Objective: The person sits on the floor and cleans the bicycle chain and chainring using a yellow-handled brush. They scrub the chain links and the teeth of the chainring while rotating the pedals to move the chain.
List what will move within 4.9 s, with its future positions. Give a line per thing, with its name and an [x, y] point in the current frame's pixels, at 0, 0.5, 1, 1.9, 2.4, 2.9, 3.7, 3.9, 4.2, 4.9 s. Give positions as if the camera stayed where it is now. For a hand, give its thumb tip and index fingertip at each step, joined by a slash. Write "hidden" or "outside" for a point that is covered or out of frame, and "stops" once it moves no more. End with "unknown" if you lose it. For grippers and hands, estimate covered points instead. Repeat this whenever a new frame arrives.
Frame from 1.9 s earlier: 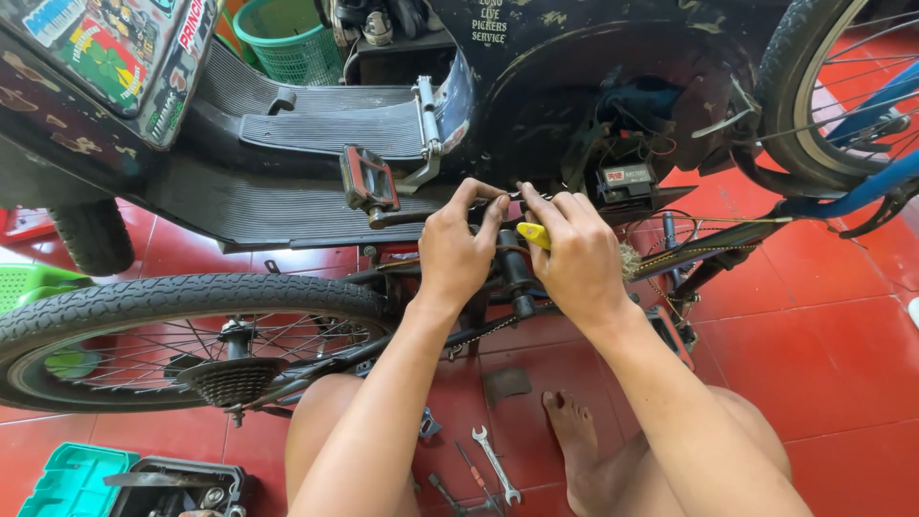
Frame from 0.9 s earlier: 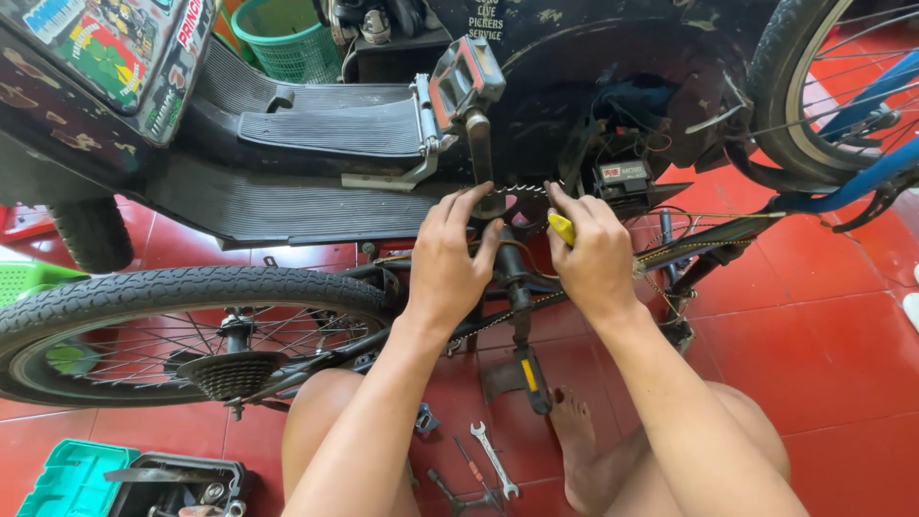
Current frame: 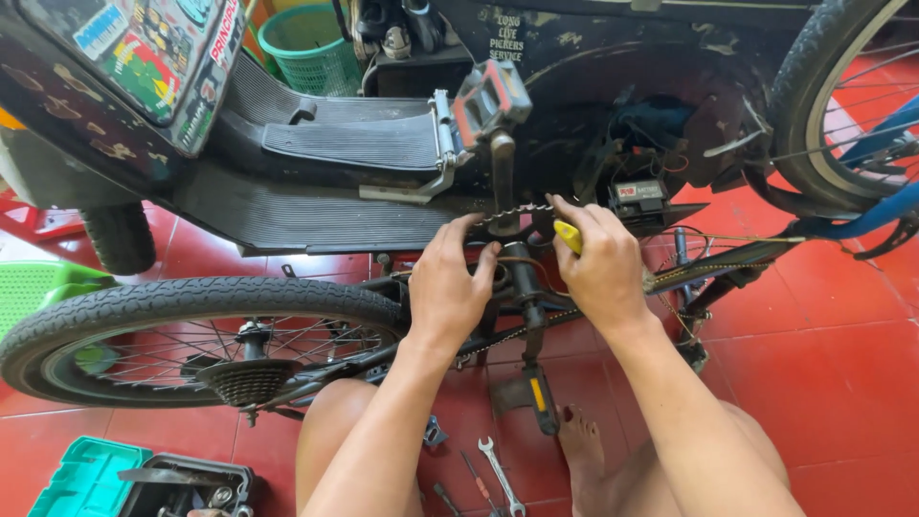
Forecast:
yellow-handled brush: [570, 237] [606, 241] [549, 239] [517, 244] [522, 252] [528, 251] [630, 235] [544, 248] [535, 251] [524, 242]
rolled brown sandpaper strip: [551, 201] [573, 208] [517, 202] [511, 213] [513, 215] [514, 214] [590, 176] [518, 214] stops
left hand: [495, 247]/[483, 220] [485, 229]/[489, 221] [500, 226]/[503, 212] [502, 220]/[507, 218] [503, 218]/[507, 216] [504, 220]/[507, 218] [517, 224]/[516, 212] [513, 223]/[513, 216] [512, 219]/[516, 213] [511, 216]/[515, 211]
right hand: [558, 232]/[551, 198] [581, 228]/[571, 206] [525, 222]/[523, 201] [520, 229]/[508, 195] [526, 238]/[512, 198] [526, 238]/[513, 200] [586, 201]/[588, 163] [527, 245]/[518, 212] [526, 239]/[519, 209] [521, 235]/[517, 196]

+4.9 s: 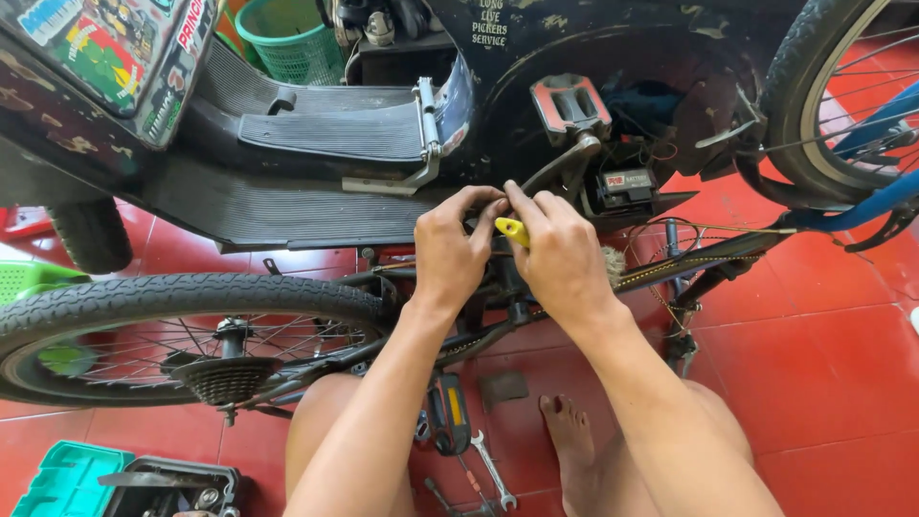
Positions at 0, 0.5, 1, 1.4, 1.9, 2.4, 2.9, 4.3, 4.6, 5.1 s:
yellow-handled brush: [514, 231] [533, 226] [529, 230] [523, 230] [531, 235] [519, 239] [502, 244] [508, 231] [504, 228] [520, 237]
rolled brown sandpaper strip: [505, 195] [516, 194] [513, 198] [513, 196] [514, 199] [497, 197] [493, 209] [497, 200] [493, 195] [505, 201]

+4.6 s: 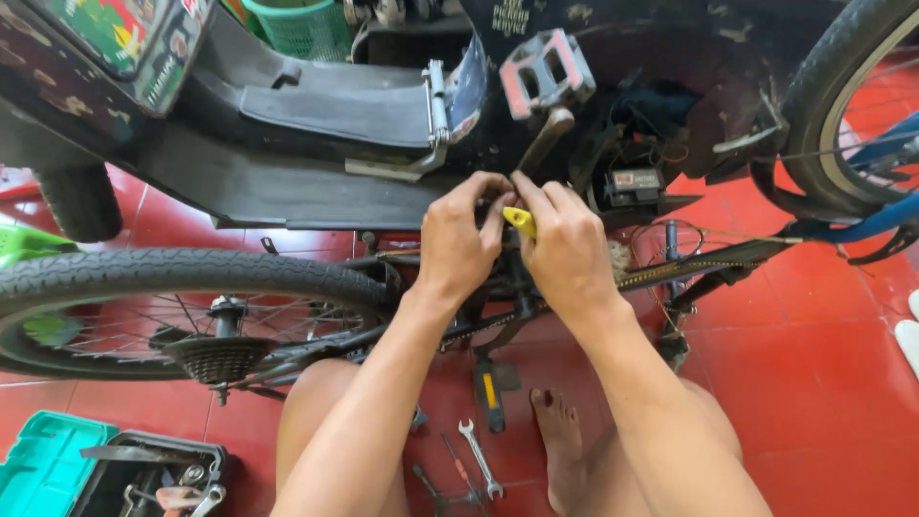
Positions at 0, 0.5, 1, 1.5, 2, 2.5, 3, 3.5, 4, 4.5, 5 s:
yellow-handled brush: [521, 221] [538, 231] [535, 223] [591, 237] [541, 227] [575, 222] [529, 220] [528, 215] [535, 246] [531, 212] [528, 218]
bicycle crankset with chainring and pedals: [514, 204] [525, 212] [524, 207] [543, 211] [522, 212] [533, 210] [523, 208] [523, 206] [527, 207] [514, 211] [517, 214]
rolled brown sandpaper strip: [513, 187] [524, 193] [523, 188] [568, 194] [524, 189] [548, 181] [521, 188] [518, 182] [516, 209] [512, 184] [515, 184]
right hand: [521, 213]/[511, 171] [534, 224]/[525, 181] [528, 217]/[523, 177] [569, 222]/[563, 190] [529, 220]/[524, 185] [554, 212]/[546, 176] [525, 213]/[519, 176] [522, 211]/[517, 172] [528, 253]/[516, 216] [519, 213]/[509, 173] [525, 213]/[516, 169]

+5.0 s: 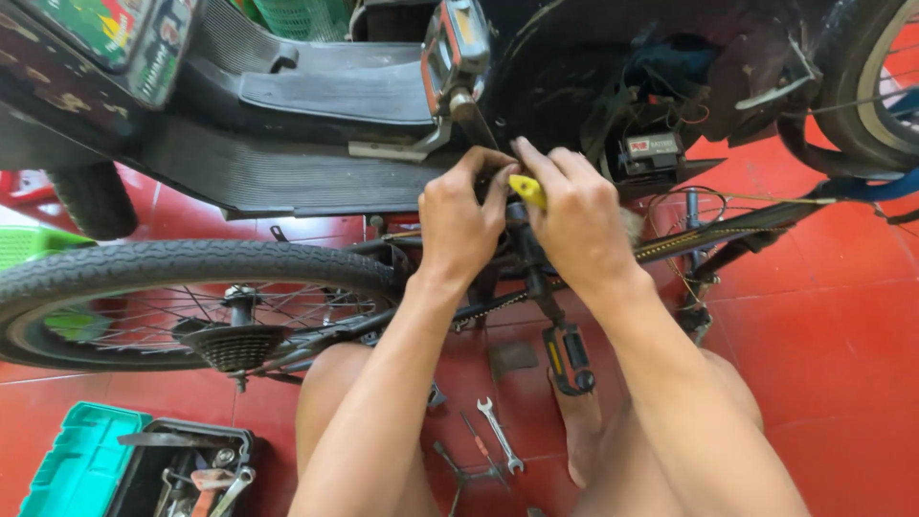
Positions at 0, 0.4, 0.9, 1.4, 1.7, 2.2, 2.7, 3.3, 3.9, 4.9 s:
yellow-handled brush: [530, 191] [594, 200] [546, 185] [554, 226] [597, 207] [531, 211] [591, 214] [579, 237] [639, 193] [601, 197]
bicycle crankset with chainring and pedals: [518, 187] [531, 183] [527, 185] [531, 185] [532, 182] [530, 178] [537, 183] [541, 180] [509, 190] [508, 188]
rolled brown sandpaper strip: [515, 155] [553, 160] [526, 153] [530, 192] [568, 160] [517, 179] [557, 168] [535, 189] [404, 171] [449, 185]
left hand: [511, 173]/[513, 168] [520, 171]/[521, 160] [521, 172]/[525, 162] [512, 173]/[516, 163] [507, 175]/[506, 163] [505, 167]/[509, 161] [521, 171]/[522, 160] [516, 165]/[521, 148] [424, 174]/[437, 170] [443, 192]/[459, 183]
right hand: [528, 186]/[515, 139] [557, 185]/[551, 162] [532, 187]/[522, 147] [539, 234]/[531, 201] [572, 187]/[562, 154] [520, 213]/[519, 176] [560, 192]/[551, 162] [548, 221]/[535, 192] [718, 142]/[659, 153] [593, 188]/[596, 187]

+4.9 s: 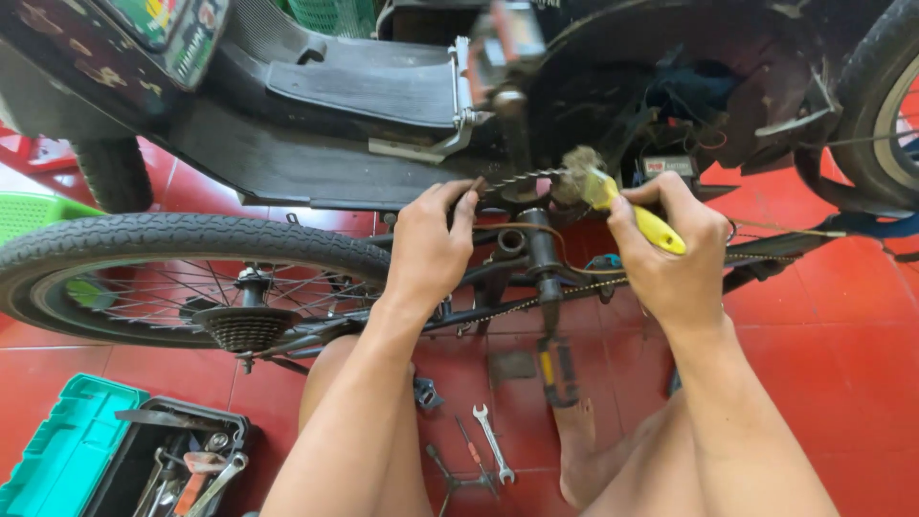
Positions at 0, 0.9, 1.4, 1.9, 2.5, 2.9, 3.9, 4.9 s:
yellow-handled brush: [626, 210] [625, 112] [544, 162] [555, 205] [659, 169] [656, 180] [665, 196] [511, 128]
left hand: [470, 193]/[485, 185] [463, 201]/[472, 187] [470, 197]/[477, 182] [474, 195]/[481, 181] [482, 195]/[488, 185] [481, 193]/[488, 179] [478, 197]/[485, 184] [471, 208]/[466, 199]
right hand: [619, 200]/[622, 200] [605, 118]/[607, 102] [541, 178]/[532, 155] [551, 222]/[547, 192] [639, 178]/[655, 171] [662, 173]/[676, 167] [668, 206]/[667, 194] [507, 139]/[502, 130]

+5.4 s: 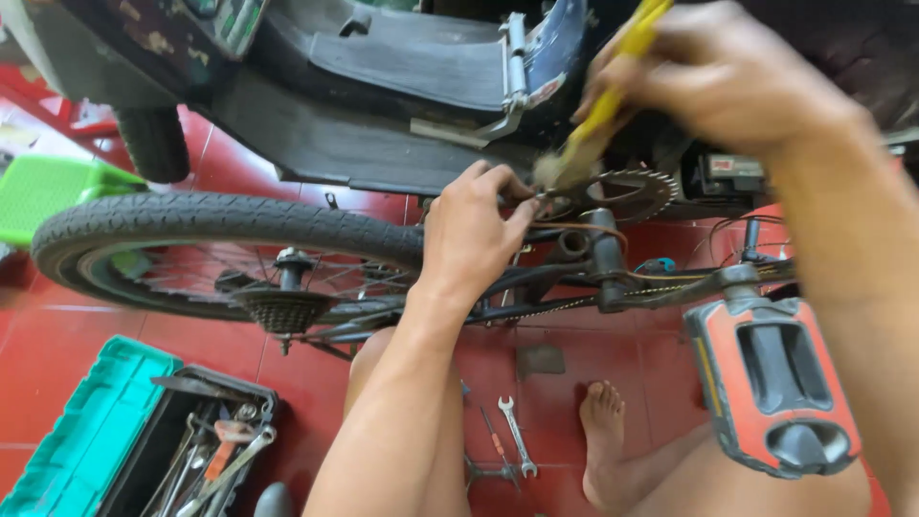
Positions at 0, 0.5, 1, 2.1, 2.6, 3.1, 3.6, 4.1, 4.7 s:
yellow-handled brush: [600, 112] [758, 158] [759, 190] [818, 263] [802, 302] [748, 261] [751, 248] [680, 272] [683, 285]
bicycle crankset with chainring and pedals: [609, 197] [595, 209] [612, 202] [625, 199] [602, 203] [631, 202] stops
rolled brown sandpaper strip: [541, 198] [548, 189] [550, 188] [566, 188] [584, 185] [622, 199] [630, 222] [583, 224] [593, 220]
left hand: [529, 209]/[518, 207] [541, 201]/[531, 195] [553, 222]/[545, 209] [547, 207]/[551, 193] [566, 204]/[568, 185] [595, 218]/[606, 196] [593, 230]/[585, 212] [608, 242]/[592, 195] [597, 227]/[588, 178]
right hand: [609, 88]/[594, 92] [814, 138]/[799, 137] [770, 172]/[764, 163] [787, 283]/[757, 285] [763, 341]/[735, 329] [682, 243]/[681, 212] [675, 242]/[678, 225] [619, 266]/[616, 257] [623, 257]/[618, 256]

